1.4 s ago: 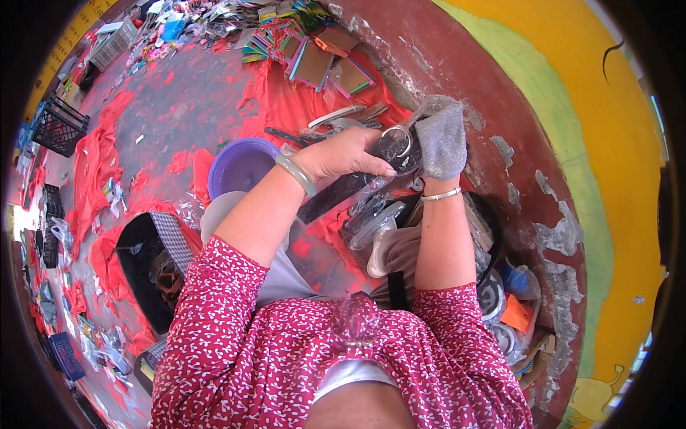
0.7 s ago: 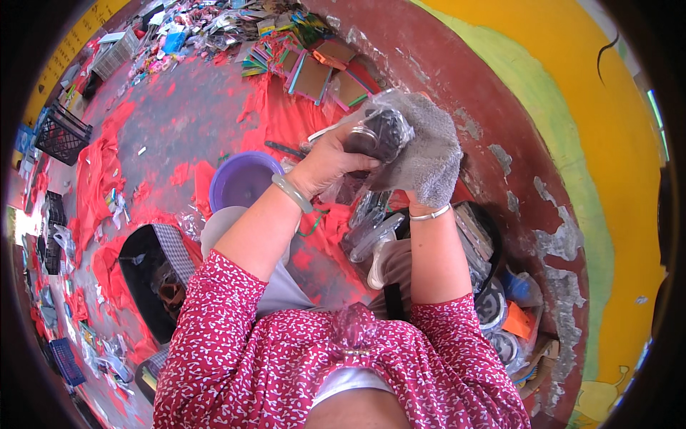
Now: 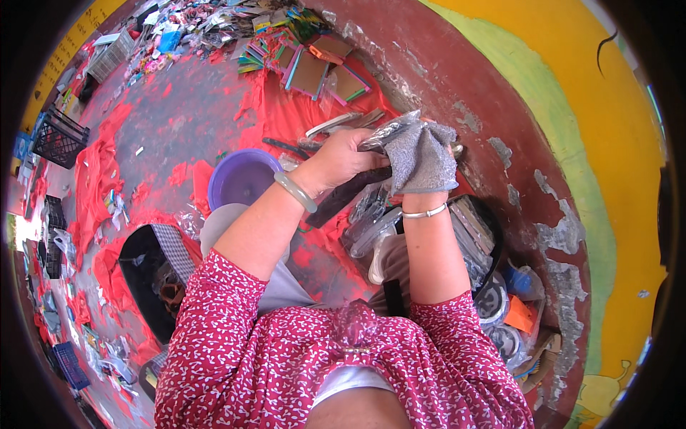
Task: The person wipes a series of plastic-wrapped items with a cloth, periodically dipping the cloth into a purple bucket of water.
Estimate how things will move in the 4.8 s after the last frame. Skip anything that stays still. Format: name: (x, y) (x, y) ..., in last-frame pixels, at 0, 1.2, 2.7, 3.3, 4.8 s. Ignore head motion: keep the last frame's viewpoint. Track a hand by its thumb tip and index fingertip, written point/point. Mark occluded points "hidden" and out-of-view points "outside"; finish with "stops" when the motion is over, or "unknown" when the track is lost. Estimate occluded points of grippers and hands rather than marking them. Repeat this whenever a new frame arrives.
gray cleaning cloth: (421, 157) (402, 153) (407, 134) (361, 126) (374, 132)
black belt in clear plastic wrap: (362, 175) (355, 198) (361, 165) (326, 167) (346, 159)
left hand: (389, 160)/(394, 148) (390, 175)/(406, 146) (377, 129)/(384, 123) (315, 110)/(328, 103) (342, 113)/(343, 110)
right hand: (439, 137)/(425, 123) (456, 132)/(442, 116) (430, 121)/(413, 107) (359, 104)/(346, 94) (382, 107)/(358, 102)

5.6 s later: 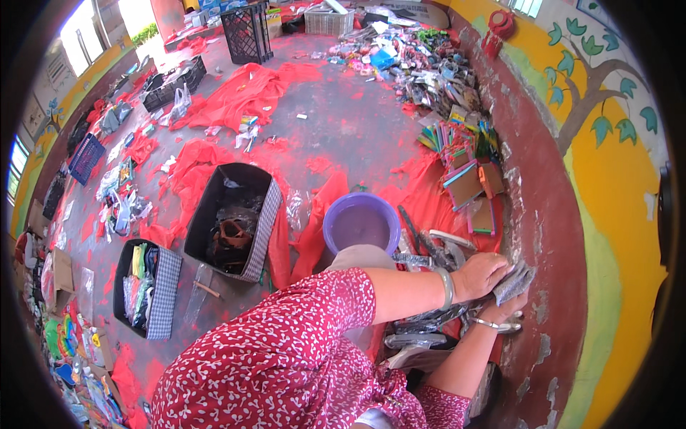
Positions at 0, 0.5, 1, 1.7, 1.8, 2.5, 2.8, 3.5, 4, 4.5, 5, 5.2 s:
gray cleaning cloth: (513, 283) (517, 286) (518, 294) (489, 291) (489, 287) (519, 296) (519, 295) (505, 287) (501, 282) (513, 295) (525, 303) (498, 280)
black belt in clear plastic wrap: (461, 305) (467, 306) (479, 253) (477, 274) (459, 285) (471, 291) (472, 295) (478, 285) (464, 288) (479, 275) (486, 281) (478, 280)
left hand: (508, 271)/(501, 271) (505, 276)/(499, 276) (483, 213)/(488, 226) (498, 233)/(504, 249) (502, 241)/(504, 257) (486, 299)/(500, 277) (486, 300)/(498, 279) (495, 281)/(505, 261) (492, 287)/(505, 279) (487, 279)/(500, 265) (475, 286)/(504, 274) (479, 298)/(499, 285)
right hand: (523, 278)/(518, 264) (522, 276)/(520, 269) (545, 294)/(538, 276) (513, 261)/(507, 241) (516, 271)/(512, 252) (526, 281)/(522, 270) (531, 285)/(526, 271) (519, 264)/(510, 253) (510, 274)/(514, 266) (538, 287)/(527, 269) (550, 286)/(548, 272) (511, 274)/(516, 272)

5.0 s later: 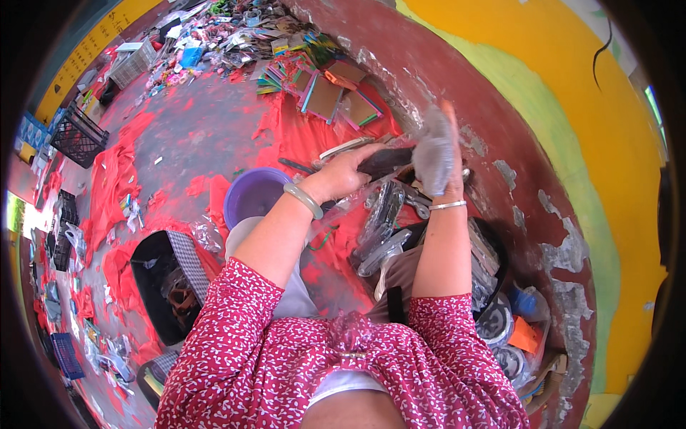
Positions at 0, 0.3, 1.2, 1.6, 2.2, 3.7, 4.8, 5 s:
gray cleaning cloth: (433, 154) (387, 156) (453, 153) (443, 151) (437, 163) (452, 156) (456, 155) (432, 154)
black belt in clear plastic wrap: (375, 166) (365, 172) (386, 179) (357, 151) (374, 179) (376, 178) (362, 169) (357, 155)
left hand: (368, 179)/(389, 146) (380, 186)/(392, 159) (384, 189)/(386, 177) (357, 147)/(367, 129) (382, 178)/(394, 148) (377, 181)/(388, 167) (370, 168)/(381, 152) (357, 134)/(371, 127)
right hand: (445, 121)/(434, 110) (396, 140)/(399, 135) (468, 141)/(461, 141) (416, 135)/(430, 127) (425, 135)/(424, 129) (431, 133)/(435, 133) (468, 134)/(460, 129) (410, 133)/(412, 131)

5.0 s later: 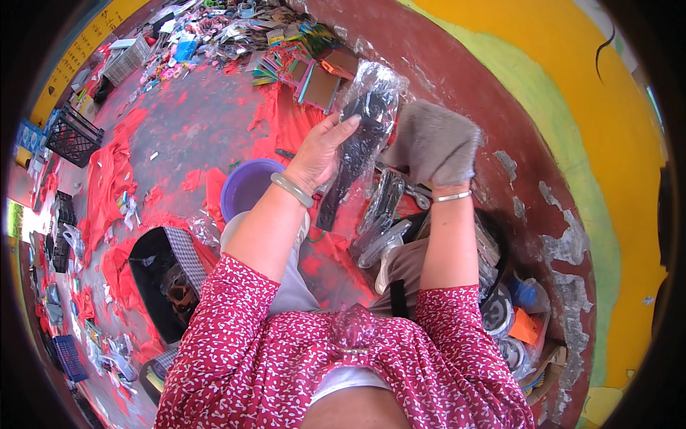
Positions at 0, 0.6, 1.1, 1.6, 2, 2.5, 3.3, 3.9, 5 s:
gray cleaning cloth: (437, 145) (394, 155) (388, 166) (388, 160) (387, 170) (368, 174) (359, 196) (365, 199) (354, 176)
black belt in clear plastic wrap: (360, 145) (375, 140) (364, 164) (361, 162) (361, 167) (352, 167) (328, 144) (303, 137) (315, 123)
left hand: (361, 123)/(375, 116) (366, 117)/(364, 113) (379, 124)/(385, 113) (350, 108)/(357, 95) (366, 115)/(373, 102) (345, 104)/(358, 101) (295, 89)/(310, 84) (246, 89)/(261, 84) (309, 100)/(313, 97)
right hand: (415, 123)/(417, 120) (391, 130)/(382, 118) (377, 138)/(364, 131) (368, 139)/(358, 128) (379, 138)/(362, 135) (352, 152)/(345, 146) (342, 189)/(336, 177) (355, 197)/(348, 191) (345, 161)/(340, 161)

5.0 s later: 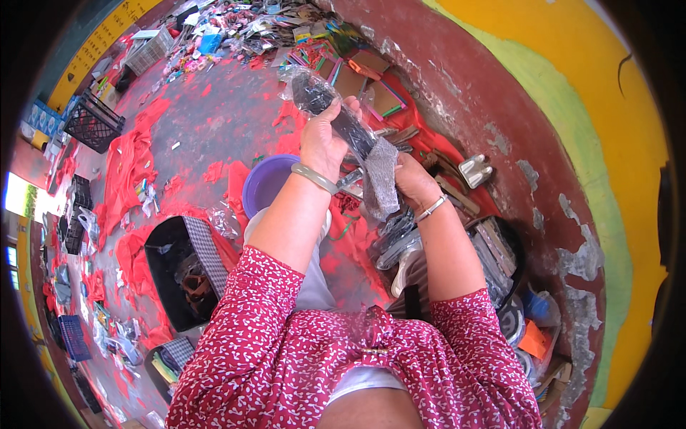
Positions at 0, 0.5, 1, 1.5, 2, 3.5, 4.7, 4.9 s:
gray cleaning cloth: (379, 178) (414, 180) (439, 152) (427, 158) (454, 151) (415, 163) (467, 158) (435, 154)
black belt in clear plastic wrap: (343, 123) (282, 104) (371, 118) (402, 153) (398, 153) (389, 179) (388, 160) (389, 146)
left hand: (337, 99)/(341, 97) (257, 84)/(261, 80) (381, 129)/(383, 101) (409, 138)/(419, 138) (407, 152)/(413, 143) (407, 162)/(412, 154) (399, 141)/(407, 135) (392, 121)/(398, 113)
right hand: (372, 163)/(366, 162) (416, 161)/(406, 160) (469, 145)/(431, 118) (430, 135)/(425, 127) (463, 139)/(456, 110) (411, 152)/(409, 137) (488, 135)/(472, 126) (443, 132)/(428, 124)

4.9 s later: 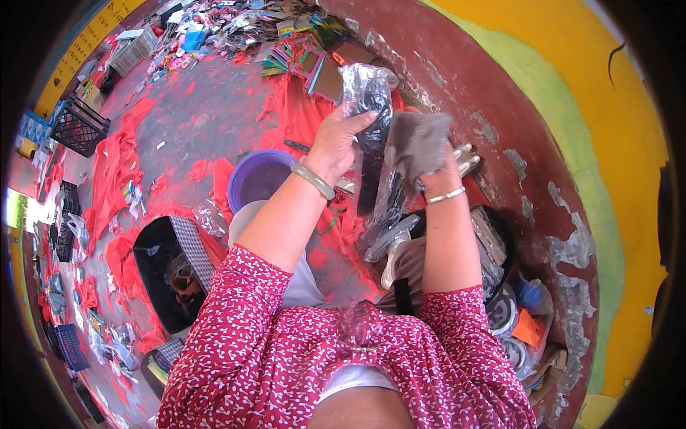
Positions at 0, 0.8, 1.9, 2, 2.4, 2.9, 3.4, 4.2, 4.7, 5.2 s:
gray cleaning cloth: (418, 144) (375, 164) (392, 195) (394, 188) (372, 202) (395, 206) (403, 214) (407, 182) (452, 258) (433, 281)
black belt in clear plastic wrap: (371, 137) (370, 148) (168, 164) (131, 214) (142, 295) (170, 265) (170, 265) (170, 265) hidden hidden
left hand: (372, 111)/(379, 103) (371, 110)/(380, 111) (130, 176)/(132, 169) (108, 225)/(109, 216) (122, 309)/(122, 299) (182, 294)/(191, 294) (193, 251)/(194, 247) (188, 260)/(190, 258) (222, 209)/(226, 199) (393, 284)/(395, 264)
right hand: (426, 121)/(410, 113) (361, 148)/(355, 146) (381, 188)/(379, 187) (380, 181)/(377, 179) (364, 194)/(362, 194) (382, 200)/(380, 200) (391, 205)/(388, 204) (448, 159)/(430, 155) (501, 236)/(480, 198) (445, 251)/(418, 229)

